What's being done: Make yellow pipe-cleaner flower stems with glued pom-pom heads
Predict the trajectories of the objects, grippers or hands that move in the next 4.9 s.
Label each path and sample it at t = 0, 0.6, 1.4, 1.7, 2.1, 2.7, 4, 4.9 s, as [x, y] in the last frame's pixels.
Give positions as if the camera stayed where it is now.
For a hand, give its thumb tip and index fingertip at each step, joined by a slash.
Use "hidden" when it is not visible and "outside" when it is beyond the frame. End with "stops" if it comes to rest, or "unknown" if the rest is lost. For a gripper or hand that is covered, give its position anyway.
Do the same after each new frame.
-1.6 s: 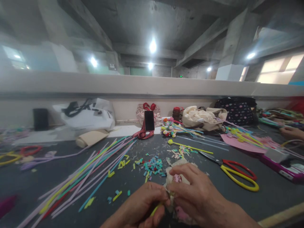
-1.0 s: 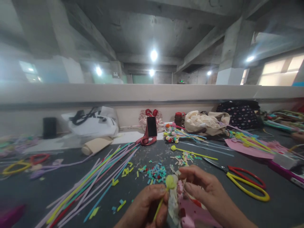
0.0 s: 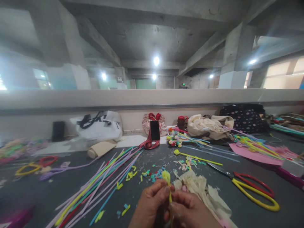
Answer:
yellow pipe-cleaner flower with pom-pom head: [169, 185] [167, 187] [171, 187] [170, 187] [168, 189] [123, 180] [122, 183] [139, 187]
short yellow pipe-cleaner piece: [126, 210] [126, 210] [126, 210] [126, 210] [126, 210] [126, 210] hidden [146, 178]
left hand: [170, 188]/[171, 196] [171, 190]/[171, 194] [175, 194]/[175, 197] [173, 191]/[173, 200] [170, 189]/[170, 198] [126, 167]/[127, 168] [127, 170]/[129, 173] [143, 176]/[143, 186]
right hand: [170, 204]/[167, 211] [166, 205]/[174, 217] [169, 203]/[171, 216] [170, 205]/[172, 217] [167, 217]/[171, 226] [172, 222]/outside [140, 190]/[136, 190] [149, 174]/[151, 177]

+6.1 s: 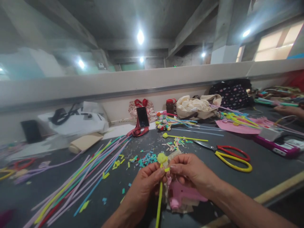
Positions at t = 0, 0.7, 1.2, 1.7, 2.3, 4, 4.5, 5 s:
yellow pipe-cleaner flower with pom-pom head: [161, 169] [155, 179] [157, 182] [157, 180] [156, 175] [153, 169] [152, 169] [150, 168]
pink hot glue gun: [181, 193] [177, 190] [185, 177] [199, 154] [207, 146] hidden hidden [185, 169]
short yellow pipe-cleaner piece: [167, 170] [160, 172] [163, 179] [163, 180] [161, 175] [157, 170] [155, 170] [153, 168]
left hand: [166, 169]/[165, 179] [160, 170]/[159, 179] [163, 178]/[161, 184] [163, 177]/[160, 185] [161, 171]/[161, 181] [157, 168]/[161, 179] [158, 168]/[160, 178] [155, 166]/[156, 176]
right hand: [169, 169]/[172, 175] [188, 198]/[188, 188] [192, 182]/[189, 182] [201, 155]/[197, 159] [205, 148]/[203, 158] unknown

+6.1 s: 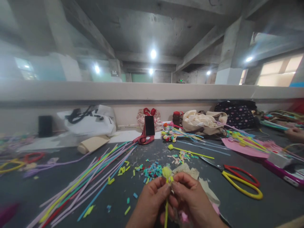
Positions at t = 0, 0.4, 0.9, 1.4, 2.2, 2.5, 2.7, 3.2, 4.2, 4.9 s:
short yellow pipe-cleaner piece: [171, 180] [179, 174] [177, 180] [179, 183] [180, 182] [180, 182] [180, 182] [177, 184] [172, 190] [175, 188]
left hand: [174, 182]/[174, 194] [168, 178]/[167, 192] [169, 182]/[171, 190] [170, 183]/[172, 192] [172, 185]/[168, 195] [172, 182]/[171, 194] [169, 180]/[170, 189] [171, 181]/[172, 192] [172, 187]/[169, 195] [172, 187]/[172, 196]
right hand: [172, 182]/[173, 187] [179, 176]/[182, 179] [179, 183]/[181, 185] [181, 185]/[182, 189] [174, 193]/[177, 201] [178, 191]/[177, 192] [180, 184]/[178, 184] [179, 182]/[178, 183] [173, 192]/[175, 193] [181, 186]/[180, 194]

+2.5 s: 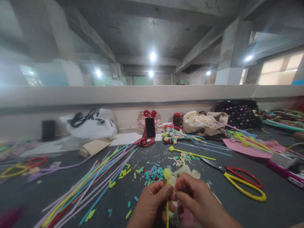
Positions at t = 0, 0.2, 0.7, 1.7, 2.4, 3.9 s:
yellow pipe-cleaner flower with pom-pom head: [168, 183] [166, 181] [167, 183] [168, 185] [170, 186] [179, 198]
short yellow pipe-cleaner piece: [180, 184] [180, 184] [178, 187] [173, 193] [175, 190] hidden
left hand: [173, 185]/[172, 197] [170, 183]/[171, 191] [171, 184]/[173, 195] [172, 189]/[170, 197] [172, 189]/[172, 198] [178, 202]/[182, 213]
right hand: [179, 193]/[178, 195] [181, 187]/[179, 186] [179, 185]/[179, 185] [173, 195]/[175, 196] [181, 188]/[180, 197] [184, 192]/[186, 202]

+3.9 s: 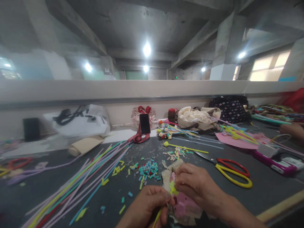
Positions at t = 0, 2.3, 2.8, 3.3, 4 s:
yellow pipe-cleaner flower with pom-pom head: [172, 191] [174, 186] [163, 178] [171, 187] [174, 190]
right hand: [177, 185]/[179, 194] [175, 200]/[168, 185] [174, 195]/[170, 185] [177, 196]/[168, 174] [177, 203]/[169, 185]

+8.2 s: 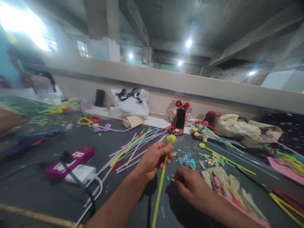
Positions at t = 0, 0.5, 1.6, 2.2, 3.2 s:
yellow pipe-cleaner flower with pom-pom head: [167, 155] [205, 165] [226, 175] [231, 181] [232, 183]
short yellow pipe-cleaner piece: [173, 180] [218, 174] [232, 176] hidden hidden
left hand: [174, 148]/[171, 152] [211, 167]/[207, 172] [232, 177]/[228, 185] [238, 185]/[232, 189] [239, 189]/[233, 192]
right hand: [179, 181]/[178, 186] [217, 177]/[211, 171] [233, 174]/[228, 180] [244, 184]/[238, 190] [243, 186]/[238, 195]

